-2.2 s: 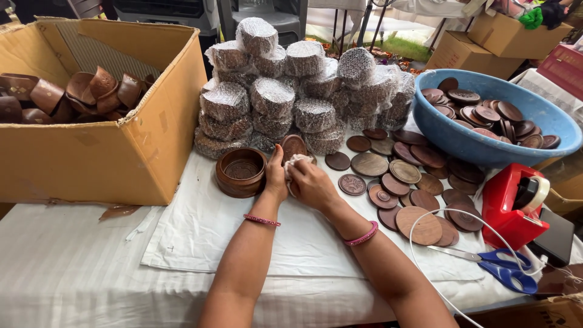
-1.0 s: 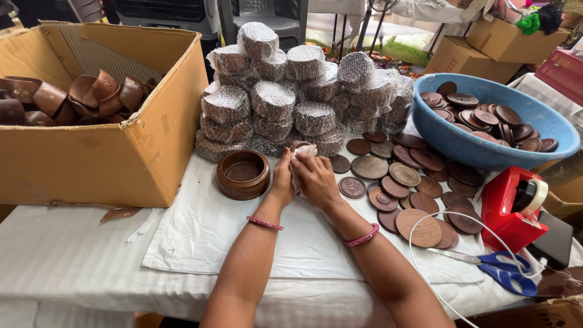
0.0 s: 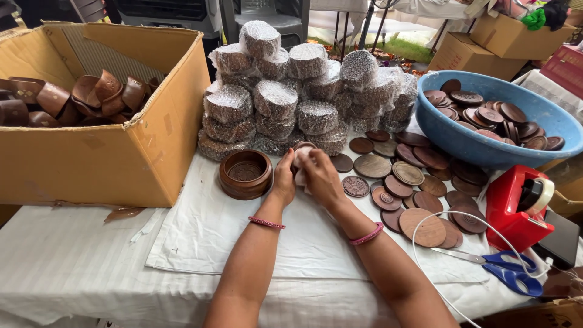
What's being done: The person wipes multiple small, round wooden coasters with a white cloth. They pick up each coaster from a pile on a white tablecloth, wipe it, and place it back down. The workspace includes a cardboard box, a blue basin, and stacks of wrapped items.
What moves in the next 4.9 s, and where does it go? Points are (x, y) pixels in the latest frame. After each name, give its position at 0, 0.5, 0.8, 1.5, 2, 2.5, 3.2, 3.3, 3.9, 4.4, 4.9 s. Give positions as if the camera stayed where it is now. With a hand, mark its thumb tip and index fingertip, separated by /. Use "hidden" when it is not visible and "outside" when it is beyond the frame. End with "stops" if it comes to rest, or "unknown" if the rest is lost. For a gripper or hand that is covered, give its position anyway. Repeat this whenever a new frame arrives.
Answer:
white wiping cloth: (302, 162) (297, 179) (317, 165) (318, 148) (321, 169) (294, 155) (320, 176) (316, 177) (321, 182) (311, 183) (370, 197)
small round wooden coaster: (303, 155) (299, 157) (306, 164) (302, 159) (310, 170) (309, 156) (304, 162) (307, 162) (312, 173) (302, 148) (249, 173)
left hand: (289, 149)/(302, 147) (279, 149)/(294, 146) (294, 150)/(306, 148) (281, 148)/(302, 146) (307, 154)/(319, 151) (278, 147)/(302, 147) (308, 157)/(307, 151) (301, 152)/(301, 146) (312, 156)/(322, 156) (280, 150)/(298, 147) (288, 161)/(286, 157)
right hand: (305, 170)/(300, 151) (301, 181)/(294, 170) (316, 166)/(316, 159) (312, 170)/(308, 154) (319, 150)/(323, 144) (293, 175)/(291, 158) (322, 149)/(317, 147) (309, 157)/(312, 149) (327, 145)/(325, 146) (315, 158)/(310, 149) (269, 175)/(256, 172)

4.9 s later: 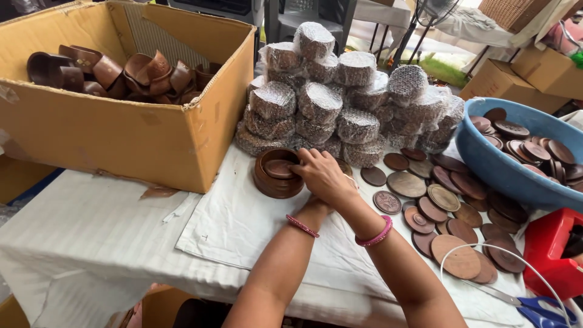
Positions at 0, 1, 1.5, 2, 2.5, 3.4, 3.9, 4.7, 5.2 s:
white wiping cloth: (402, 210) (487, 246) (486, 220) (455, 193) (475, 188) (502, 203) (488, 205) (333, 184) (327, 167)
left hand: (322, 163)/(320, 158) (349, 193)/(345, 192) (347, 189)/(343, 189) (347, 189)/(343, 189) (346, 188)/(342, 189) (347, 187)/(343, 188) (347, 188)/(343, 189) (323, 153)/(342, 162) (315, 152)/(342, 151)
right hand: (304, 173)/(291, 168) (490, 244)/(492, 231) (503, 222)/(491, 211) (463, 197)/(465, 196) (481, 173)/(495, 176) (501, 201)/(508, 195) (446, 183)/(456, 186) (336, 179)/(335, 171) (328, 188)/(325, 175)

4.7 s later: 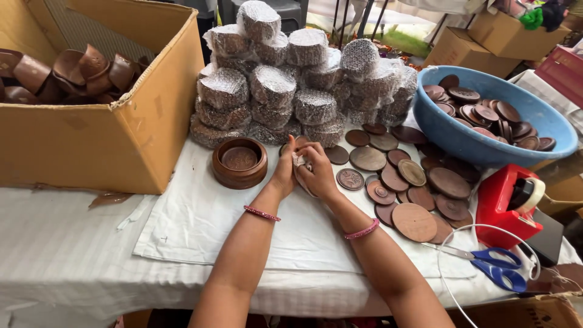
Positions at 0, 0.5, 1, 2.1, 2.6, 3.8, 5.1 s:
white wiping cloth: (301, 164) (292, 149) (301, 147) (301, 152) (299, 159) (314, 146) (296, 163)
small round wooden coaster: (302, 157) (305, 147) (301, 150) (300, 157) (302, 153) (298, 154) (293, 148)
left hand: (288, 136)/(308, 143) (280, 135)/(306, 131) (285, 137)/(306, 135) (283, 141)/(302, 141) (287, 141)/(302, 137) (290, 141)/(308, 142) (284, 142)/(292, 130)
right hand: (303, 159)/(301, 152) (296, 168)/(291, 156) (300, 169)/(294, 157) (296, 176)/(292, 167) (297, 180)/(294, 170) (306, 161)/(306, 146) (298, 177)/(294, 171)

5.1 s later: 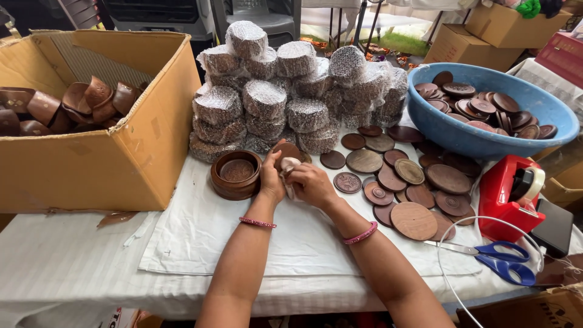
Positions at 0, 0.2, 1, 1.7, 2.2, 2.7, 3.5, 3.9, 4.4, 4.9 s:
white wiping cloth: (290, 171) (304, 179) (294, 164) (303, 188) (295, 168) (295, 175) (293, 193) stops
left hand: (277, 151)/(285, 139) (281, 151)/(289, 141) (274, 146)/(301, 147) (290, 151)/(293, 148) (279, 149)/(295, 152) (279, 150)/(293, 146) (274, 144)/(298, 143) (285, 147)/(297, 143) stops
right hand: (293, 184)/(288, 179) (306, 169)/(304, 166) (289, 175)/(283, 157) (311, 154)/(310, 151) (287, 176)/(286, 159) (293, 172)/(286, 157) (290, 180)/(284, 167) (302, 164)/(302, 152) (295, 175)/(288, 160) (308, 165)/(303, 157)

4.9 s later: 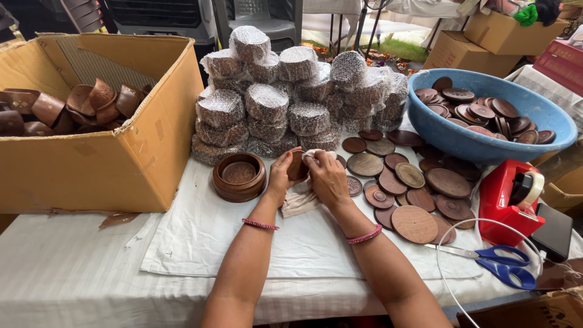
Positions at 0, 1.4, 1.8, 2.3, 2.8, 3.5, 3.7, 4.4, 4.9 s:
white wiping cloth: (300, 193) (297, 196) (297, 196) (297, 196) (302, 185) (299, 190) (302, 190) (301, 180) (297, 181)
left hand: (289, 152)/(300, 148) (289, 152)/(301, 146) (293, 154)/(301, 151) (284, 152)/(296, 146) (286, 153)/(295, 145) (276, 155)/(283, 144) (276, 156)/(282, 148) (276, 149)/(299, 146) (274, 150)/(295, 145)
right hand: (311, 168)/(307, 160) (306, 169)/(300, 154) (306, 171)/(301, 152) (303, 179)/(303, 174) (305, 174)/(302, 155) (299, 187)/(290, 176) (306, 177)/(304, 170) (303, 177)/(293, 162) (302, 181)/(289, 160)

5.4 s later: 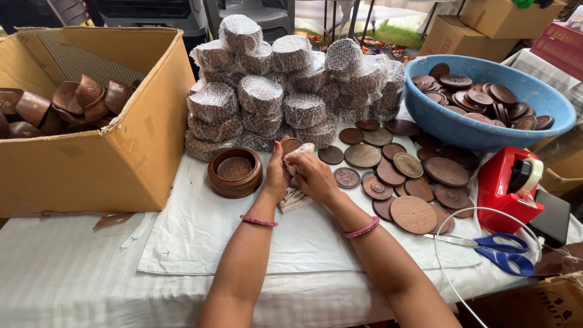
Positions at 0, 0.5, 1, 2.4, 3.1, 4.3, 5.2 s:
white wiping cloth: (295, 178) (295, 170) (294, 170) (288, 167) (290, 174) (290, 164) (298, 176)
left hand: (274, 143)/(293, 139) (277, 143)/(301, 146) (279, 142)/(295, 141) (271, 146)/(291, 146) (272, 146)/(284, 137) (274, 143)/(294, 142) (277, 147)/(278, 133)
right hand: (299, 173)/(288, 156) (299, 171)/(287, 147) (296, 171)/(288, 154) (289, 176)/(279, 157) (296, 183)/(283, 166) (291, 175)/(284, 157) (295, 166)/(299, 146)

